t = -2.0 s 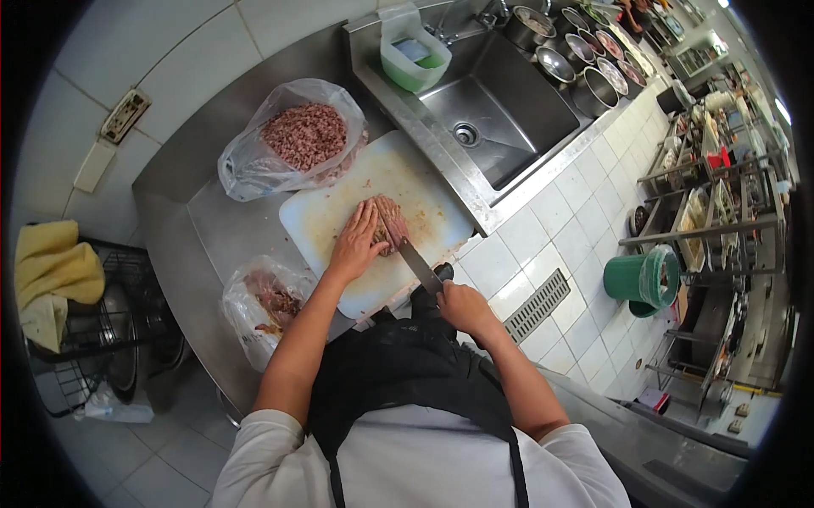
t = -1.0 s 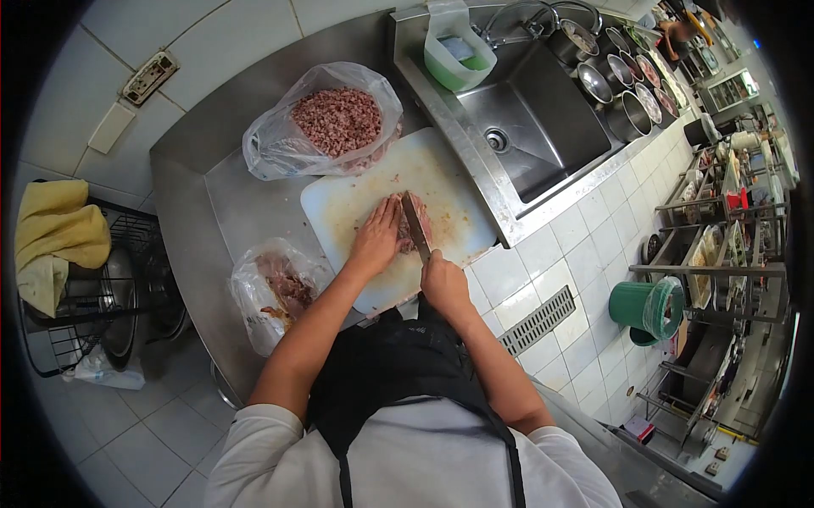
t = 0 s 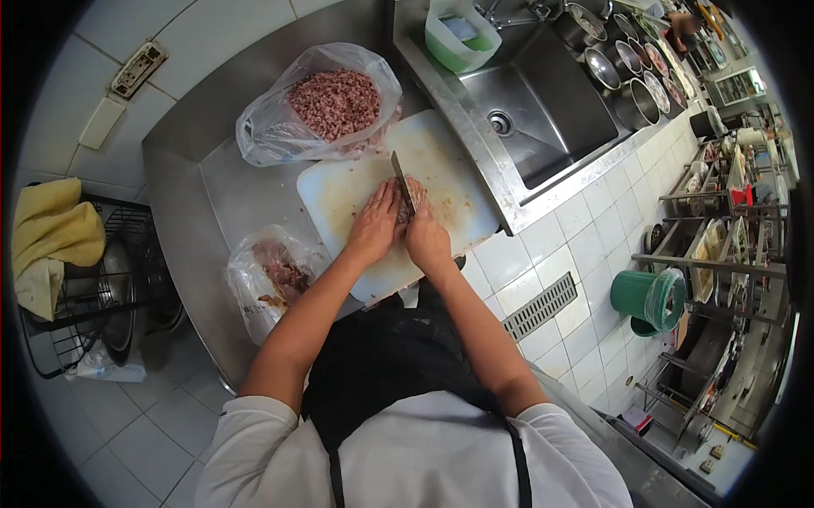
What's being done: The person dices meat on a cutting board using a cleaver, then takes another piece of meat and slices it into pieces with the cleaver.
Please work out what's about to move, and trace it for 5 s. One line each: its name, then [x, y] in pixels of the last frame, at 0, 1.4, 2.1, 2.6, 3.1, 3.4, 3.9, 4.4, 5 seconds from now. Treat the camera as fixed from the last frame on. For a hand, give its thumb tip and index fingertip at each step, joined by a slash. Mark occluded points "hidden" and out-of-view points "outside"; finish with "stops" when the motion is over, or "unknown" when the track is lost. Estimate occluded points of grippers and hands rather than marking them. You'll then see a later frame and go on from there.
steel cleaver: [403, 185] [436, 216] [410, 210] [404, 190] [406, 201] [419, 241] [413, 212] stops
right hand: [413, 223]/[423, 207] [444, 257]/[453, 261] [424, 249]/[431, 247] [415, 227]/[424, 214] [416, 240]/[425, 237] [435, 280]/[442, 281] [426, 252]/[435, 252] [416, 247]/[426, 242] [418, 251]/[428, 237]

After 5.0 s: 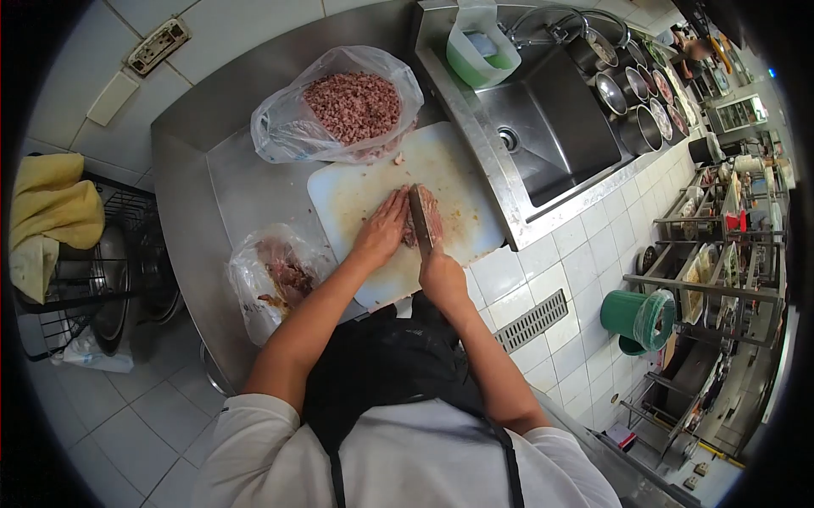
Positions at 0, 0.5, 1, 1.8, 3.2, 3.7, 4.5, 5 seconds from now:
steel cleaver: [420, 224] [421, 244] [435, 266] [442, 234] [407, 203] [419, 251] [415, 221] [410, 210]
right hand: [427, 260]/[437, 247] [428, 283]/[433, 282] [458, 306]/[460, 305] [460, 273]/[464, 273] [414, 238]/[419, 232] [433, 292]/[437, 290] [426, 261]/[432, 263] [418, 250]/[423, 252]

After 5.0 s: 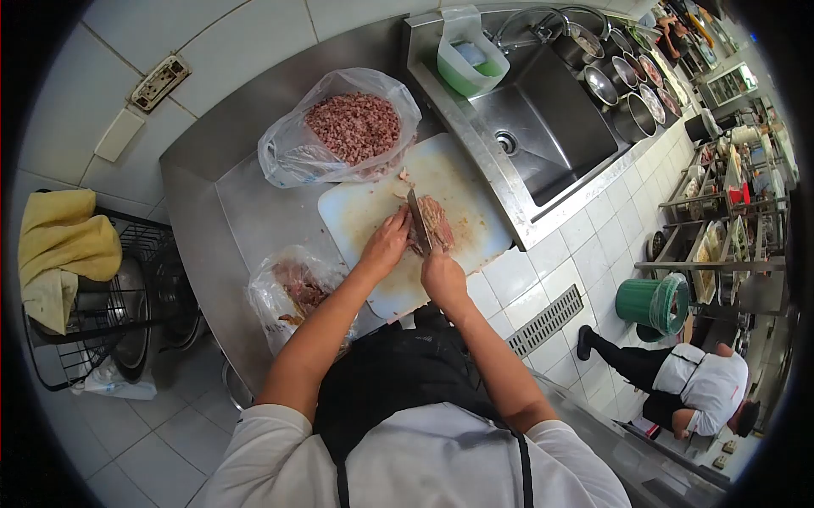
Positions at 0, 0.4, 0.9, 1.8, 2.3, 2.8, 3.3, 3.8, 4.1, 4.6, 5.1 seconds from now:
steel cleaver: [418, 222] [423, 237] [427, 257] [423, 236] [417, 221] [419, 227] [427, 262] [432, 266] stops
left hand: [408, 242]/[409, 211] [406, 238]/[409, 212] [407, 240]/[410, 213] [409, 228]/[405, 208] [410, 228]/[407, 209] [409, 229]/[405, 211] [409, 222]/[403, 208] [409, 228]/[405, 221] [410, 224]/[404, 218] [410, 221]/[402, 214] [414, 230]/[409, 216]
right hand: [430, 259]/[435, 260] [432, 270]/[438, 270] [440, 294]/[444, 296] [431, 270]/[439, 274] [425, 257]/[432, 260] [424, 266]/[431, 267] [441, 298]/[446, 299] stops

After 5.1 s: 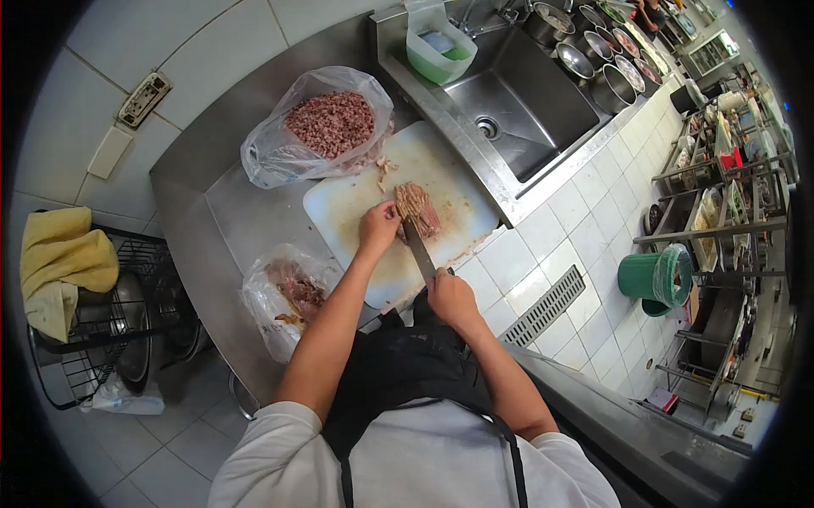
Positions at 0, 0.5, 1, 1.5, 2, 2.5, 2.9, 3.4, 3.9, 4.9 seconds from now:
steel cleaver: [418, 249] [412, 233] [406, 225] [401, 215] [400, 208] [425, 257] [432, 262] [473, 254] [484, 230] [385, 233]
small bunch of meat scraps: [384, 166] [384, 166] [384, 166] [384, 166] [384, 166] [384, 166] [384, 166] [384, 166] [378, 165] [362, 239]
left hand: [399, 218]/[393, 205] [396, 221]/[393, 220] [395, 221]/[394, 224] [396, 223]/[393, 224] [395, 225]/[394, 224] [391, 221]/[389, 219] [405, 222]/[391, 216] [417, 220]/[394, 208] [395, 166]/[382, 155] [365, 245]/[357, 232]
right hand: [433, 279]/[440, 283] [424, 266]/[432, 271] [416, 257]/[423, 260] [413, 251]/[418, 251] [408, 247]/[414, 249] [444, 287]/[455, 289] [452, 293]/[462, 293] [486, 286]/[495, 289] [500, 260]/[508, 263] [414, 258]/[421, 257]

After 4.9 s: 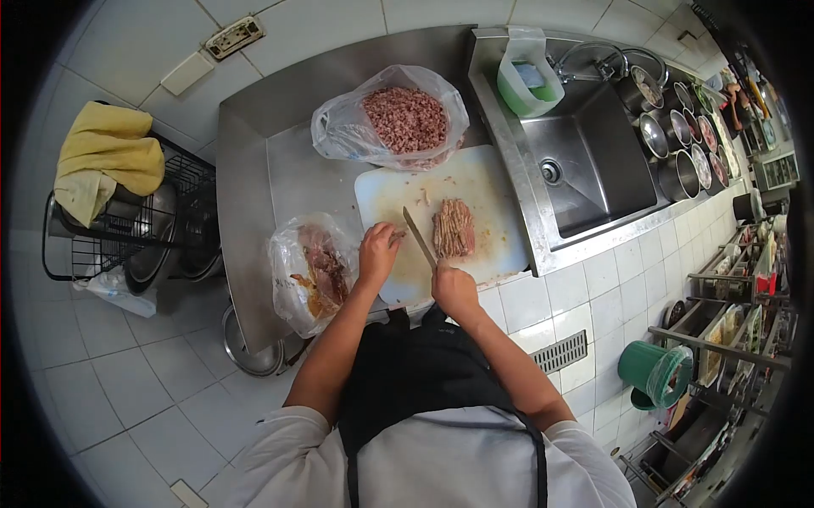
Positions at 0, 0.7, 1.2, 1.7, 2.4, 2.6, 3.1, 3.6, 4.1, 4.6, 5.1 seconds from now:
steel cleaver: [420, 239] [415, 247] [406, 234] [412, 251] [416, 252] [412, 248] [409, 250] [410, 243] [399, 248] [404, 255] [397, 251]
left hand: [398, 242]/[394, 228] [397, 237]/[396, 229] [398, 240]/[395, 233] [396, 240]/[392, 231] [388, 236]/[390, 228] [394, 238]/[391, 230] [395, 238]/[391, 230] [396, 238]/[393, 230] [385, 237]/[383, 235] stops
right hand: [437, 272]/[444, 272] [427, 280]/[432, 281] [419, 273]/[423, 274] [424, 287]/[430, 290] [426, 288]/[434, 291] [426, 282]/[433, 287] [426, 285]/[431, 289] [422, 277]/[429, 278] [417, 285]/[422, 287] [416, 289]/[424, 289] [411, 289]/[416, 291]

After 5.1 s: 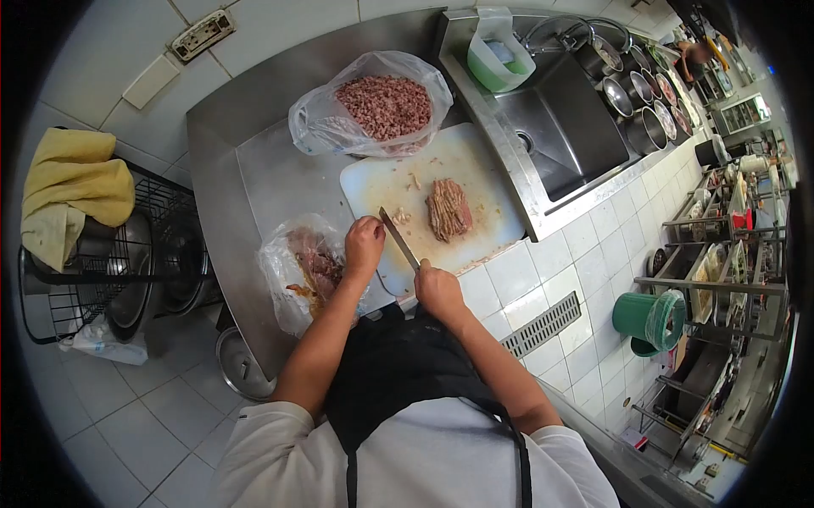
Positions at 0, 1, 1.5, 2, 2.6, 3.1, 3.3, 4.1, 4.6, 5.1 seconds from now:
steel cleaver: [399, 239] [437, 249] [421, 240] [396, 224] [398, 232] [441, 236] [465, 249] [476, 216] [476, 213] [469, 213]
small bunch of meat scraps: [399, 217] [405, 214] [405, 214] [405, 214] [405, 214] [406, 212] [390, 181] [392, 189] stops
left hand: [380, 227]/[378, 225] [416, 188]/[419, 187] [386, 220]/[387, 212] [381, 218]/[380, 217] [379, 219]/[376, 217] [406, 225]/[413, 213] [396, 195]/[407, 185] [470, 224]/[459, 192] [463, 218]/[455, 193] [464, 217]/[455, 191]
right hand: [421, 275]/[426, 276] [447, 284]/[455, 287] [433, 274]/[443, 277] [414, 258]/[420, 259] [416, 263]/[424, 264] [454, 275]/[463, 278] [472, 288]/[482, 292] [486, 250]/[492, 251] [491, 254]/[496, 253] [484, 254]/[486, 251]

